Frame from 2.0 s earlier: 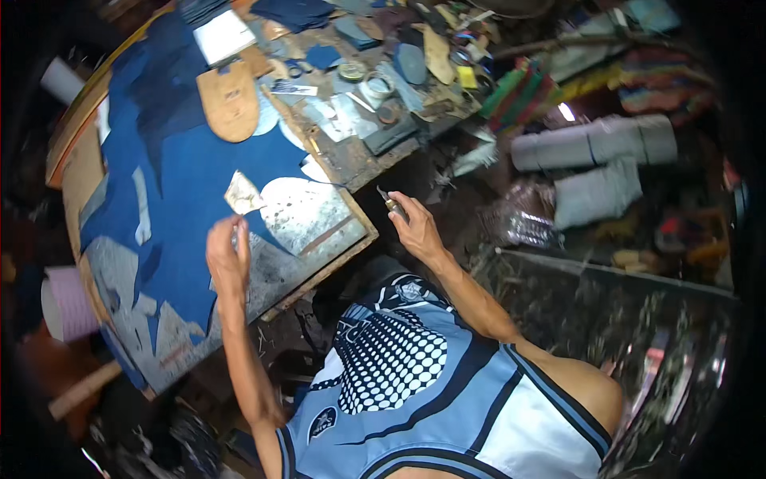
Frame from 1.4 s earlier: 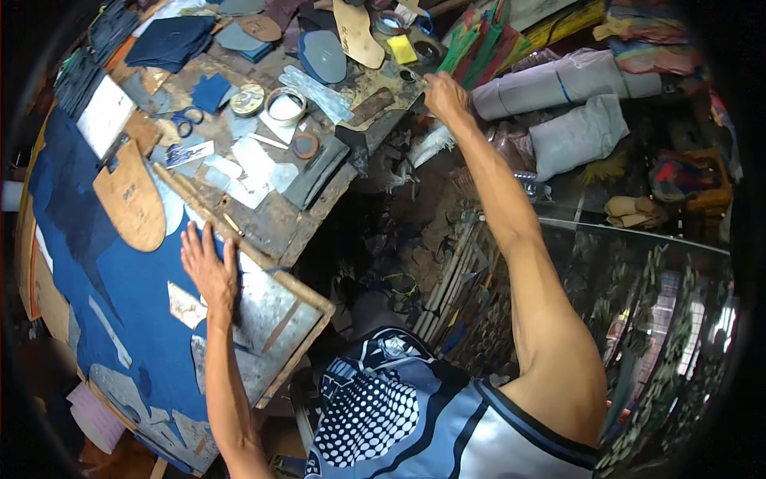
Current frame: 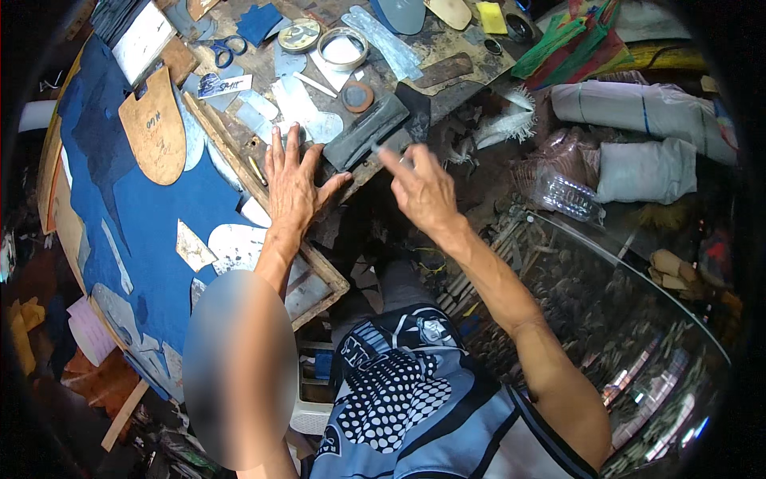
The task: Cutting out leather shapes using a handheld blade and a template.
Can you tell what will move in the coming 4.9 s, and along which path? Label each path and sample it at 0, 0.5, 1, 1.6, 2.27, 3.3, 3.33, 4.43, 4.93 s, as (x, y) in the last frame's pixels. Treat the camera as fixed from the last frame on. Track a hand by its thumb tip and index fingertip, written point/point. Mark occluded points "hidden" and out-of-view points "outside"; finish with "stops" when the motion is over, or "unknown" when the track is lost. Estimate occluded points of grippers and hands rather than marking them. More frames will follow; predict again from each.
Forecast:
small handheld cutting knife: (381, 152) (403, 131) (398, 148) (384, 157) (381, 158) (402, 142) (387, 157) (394, 147) (382, 163)
right hand: (399, 177)/(386, 151) (415, 157)/(403, 131) (402, 158)/(400, 135) (392, 171)/(385, 147) (397, 162)/(392, 139) (403, 154)/(399, 132) (396, 163)/(390, 141) (389, 172)/(384, 148) (391, 171)/(386, 147)

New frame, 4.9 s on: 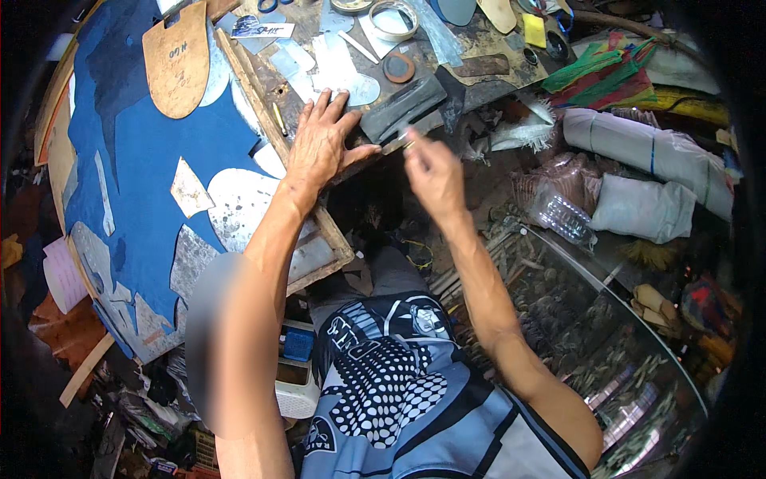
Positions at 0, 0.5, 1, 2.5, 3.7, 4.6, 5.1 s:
small handheld cutting knife: (407, 139) (399, 145) (414, 131) (416, 130) (415, 132) (405, 138) (442, 119)
right hand: (414, 149)/(414, 124) (413, 149)/(412, 128) (428, 137)/(429, 115) (418, 144)/(418, 121) (414, 149)/(414, 126) (407, 156)/(406, 132) (445, 139)/(444, 112)

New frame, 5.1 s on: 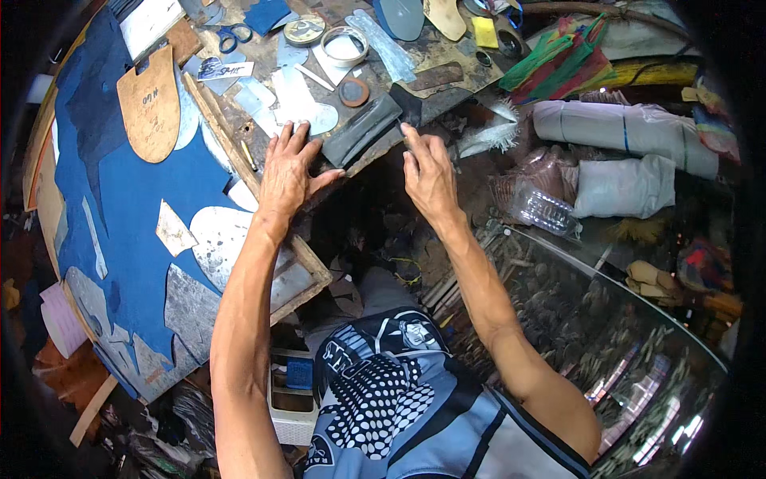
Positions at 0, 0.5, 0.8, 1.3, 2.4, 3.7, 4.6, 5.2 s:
small handheld cutting knife: (403, 134) (373, 162) (399, 131) (402, 124) (399, 127) (419, 158) (375, 169) (368, 160)
right hand: (409, 154)/(404, 127) (390, 172)/(370, 154) (399, 160)/(384, 140) (405, 155)/(391, 134) (401, 156)/(388, 135) (419, 165)/(415, 145) (392, 195)/(381, 168) (389, 182)/(376, 159)

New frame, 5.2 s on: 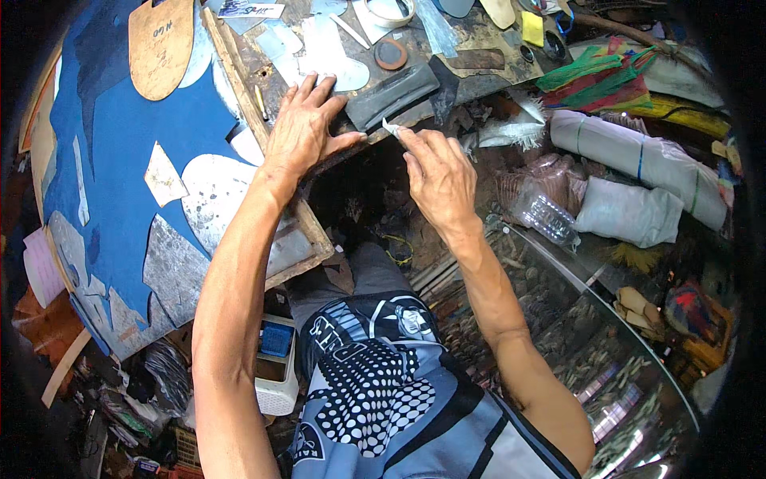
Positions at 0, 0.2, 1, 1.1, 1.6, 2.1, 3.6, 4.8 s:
small handheld cutting knife: (393, 129) (390, 127) (395, 131) (394, 131) (391, 126) (389, 123) (525, 55) (420, 117)
right hand: (410, 157)/(403, 130) (409, 153)/(401, 129) (408, 151)/(404, 126) (408, 151)/(405, 125) (409, 148)/(403, 127) (413, 146)/(401, 125) (531, 67)/(523, 55) (420, 126)/(425, 105)

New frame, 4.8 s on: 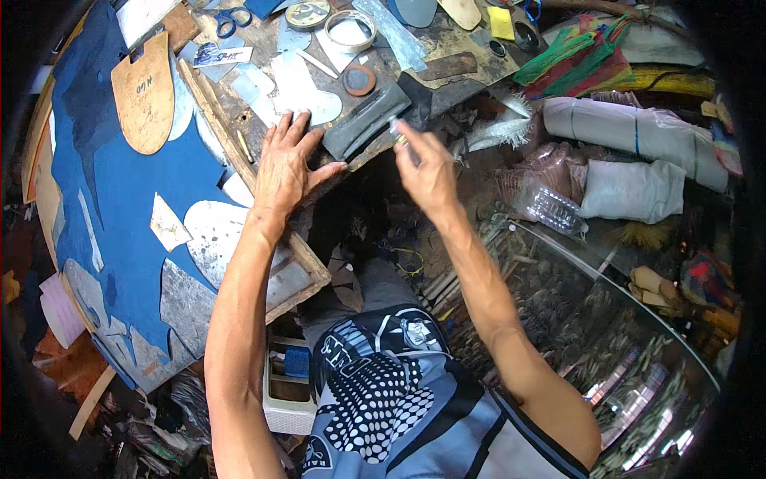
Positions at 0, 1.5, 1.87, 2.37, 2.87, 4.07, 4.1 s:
small handheld cutting knife: (399, 135) (411, 134) (411, 124) (403, 132) (389, 145) (407, 125) (411, 124)
right hand: (400, 145)/(402, 123) (420, 143)/(414, 120) (414, 138)/(415, 116) (404, 146)/(403, 121) (392, 157)/(387, 131) (409, 138)/(409, 115) (406, 143)/(404, 119)

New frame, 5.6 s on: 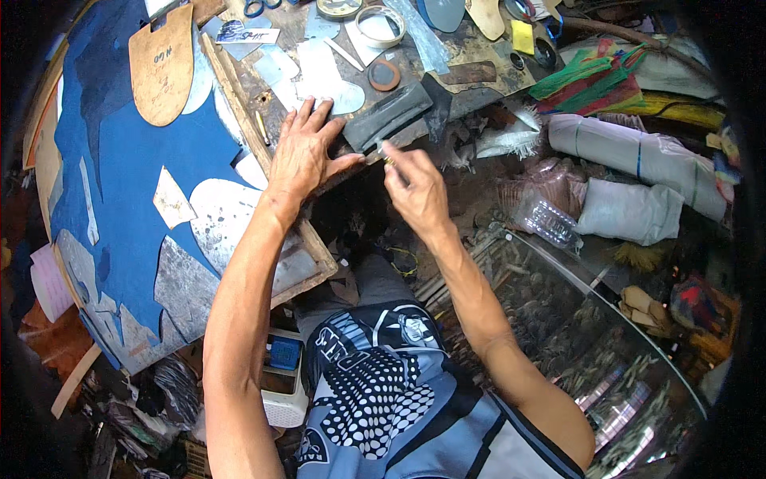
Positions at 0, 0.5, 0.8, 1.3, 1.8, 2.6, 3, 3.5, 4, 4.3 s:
small handheld cutting knife: (384, 153) (398, 145) (406, 140) (402, 144) (387, 153) (398, 143) (387, 154) (401, 142) (432, 128) (403, 138)
right hand: (398, 161)/(397, 137) (396, 162)/(397, 137) (399, 161)/(398, 136) (404, 157)/(404, 133) (399, 162)/(398, 137) (396, 165)/(395, 139) (399, 164)/(398, 139) (398, 164)/(397, 138) (434, 146)/(433, 117) (418, 155)/(401, 134)

